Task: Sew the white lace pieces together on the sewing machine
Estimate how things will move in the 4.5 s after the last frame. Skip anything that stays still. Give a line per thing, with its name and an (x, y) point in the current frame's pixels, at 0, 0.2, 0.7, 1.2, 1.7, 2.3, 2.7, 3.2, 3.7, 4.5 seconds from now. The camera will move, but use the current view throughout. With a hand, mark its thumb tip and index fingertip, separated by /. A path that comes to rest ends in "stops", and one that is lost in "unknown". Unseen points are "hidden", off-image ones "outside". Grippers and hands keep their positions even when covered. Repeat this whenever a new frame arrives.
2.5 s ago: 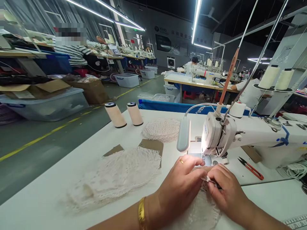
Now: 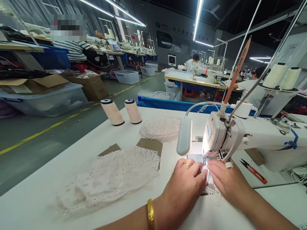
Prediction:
white lace piece: (209, 183) (209, 182) (209, 177) (211, 166) (211, 165) (209, 171) (209, 167) (209, 165) (206, 161) (201, 166)
left hand: (204, 177)/(204, 181) (203, 177)/(204, 180) (200, 176)/(205, 178) (203, 173)/(206, 174) (206, 169)/(204, 174) (204, 180)/(206, 187) (203, 176)/(207, 180) (202, 171)/(203, 178) (196, 158)/(201, 158) (201, 181)/(200, 192)
right hand: (215, 171)/(206, 171) (215, 171)/(207, 170) (208, 189)/(208, 185) (213, 180)/(214, 184) (215, 169)/(213, 174) (211, 188)/(211, 189) (213, 181)/(209, 179) (214, 175)/(207, 173) (215, 173)/(208, 167) (217, 177)/(209, 179)

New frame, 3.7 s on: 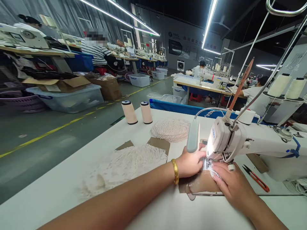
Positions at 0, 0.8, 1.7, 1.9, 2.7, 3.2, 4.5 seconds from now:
white lace piece: (209, 164) (204, 167) (202, 164) (203, 160) (202, 154) (170, 125) hidden
left hand: (200, 160)/(204, 160) (204, 182)/(202, 192) (201, 180)/(203, 190) (205, 175)/(204, 181) (205, 150)/(204, 152) (168, 111)/(166, 112) (172, 170)/(188, 177)
right hand: (217, 175)/(210, 170) (219, 180)/(211, 181) (217, 178)/(208, 177) (215, 176)/(208, 169) (214, 175)/(209, 170) (214, 176)/(209, 170) (207, 212)/(197, 175)

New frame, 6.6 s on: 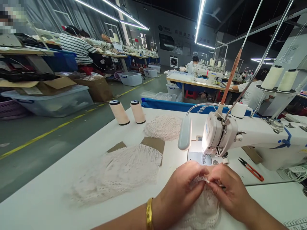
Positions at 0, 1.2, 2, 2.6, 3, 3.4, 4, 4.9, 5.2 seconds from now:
white lace piece: (204, 206) (205, 196) (205, 189) (206, 169) (205, 164) (205, 167) (205, 170) (207, 161) (207, 161)
left hand: (200, 181)/(206, 181) (201, 173)/(200, 181) (200, 170)/(201, 178) (195, 175)/(199, 184) (198, 170)/(200, 174) (204, 175)/(198, 180) (200, 185)/(204, 195) (208, 162)/(201, 173) (207, 163)/(202, 174)
right hand: (212, 182)/(210, 187) (211, 172)/(203, 173) (213, 168)/(205, 167) (210, 181)/(210, 188) (215, 164)/(211, 166) (215, 166)/(212, 171) (209, 183)/(215, 192) (213, 165)/(207, 164) (212, 167)/(207, 165)

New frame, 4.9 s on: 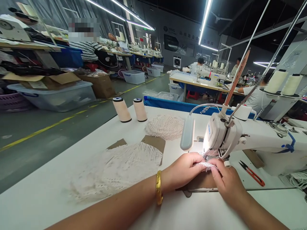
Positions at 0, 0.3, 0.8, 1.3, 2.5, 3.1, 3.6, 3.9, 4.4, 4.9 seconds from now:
white lace piece: (207, 163) (208, 163) (207, 163) (207, 164) (203, 160) (200, 154) (199, 156) (198, 185) (206, 183) (204, 175)
left hand: (208, 164)/(201, 174) (208, 164)/(202, 176) (200, 167)/(202, 174) (203, 168)/(207, 176) (198, 180)/(204, 186) (201, 167)/(201, 173) (201, 168)/(197, 165) (198, 171)/(195, 177) (201, 181)/(197, 190) (200, 171)/(197, 178)
right hand: (214, 167)/(207, 165) (213, 169)/(208, 167) (216, 165)/(209, 164) (216, 167)/(209, 166) (217, 180)/(205, 180) (217, 174)/(205, 169) (217, 172)/(205, 166) (210, 183)/(201, 182) (217, 182)/(209, 185) (219, 176)/(208, 177)

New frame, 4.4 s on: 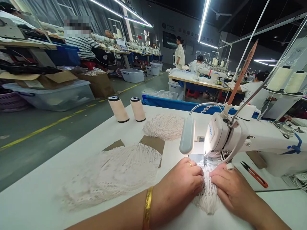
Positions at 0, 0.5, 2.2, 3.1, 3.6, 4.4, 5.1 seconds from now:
white lace piece: (207, 185) (206, 177) (202, 153) (189, 189) (195, 189) (201, 193) (201, 194)
left hand: (202, 183)/(198, 192) (201, 173)/(198, 180) (200, 168)/(203, 167) (185, 174)/(185, 176) (200, 179)/(198, 173) (208, 180)/(198, 191) (206, 181)/(195, 190)
right hand: (219, 184)/(211, 188) (220, 177)/(210, 178) (220, 175)/(207, 163) (200, 191)/(190, 185) (209, 185)/(209, 194) (211, 179)/(210, 184) (212, 177)/(212, 184)

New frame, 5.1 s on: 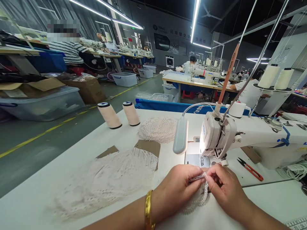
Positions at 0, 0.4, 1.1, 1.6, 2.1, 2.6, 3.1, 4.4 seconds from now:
white lace piece: (199, 193) (199, 195) (199, 195) (199, 195) (201, 183) (202, 184) (201, 176) (198, 164)
left hand: (203, 180)/(192, 189) (205, 181)/(203, 187) (203, 182)/(200, 186) (205, 179)/(206, 176) (196, 173)/(200, 177) (200, 177)/(199, 187) (201, 172)/(199, 182) (195, 186)/(195, 187)
right hand: (209, 176)/(209, 182) (209, 178)/(210, 186) (209, 178)/(211, 186) (208, 177)/(210, 185) (209, 172)/(209, 178) (210, 173)/(204, 179) (212, 172)/(208, 176) (208, 172)/(206, 181)

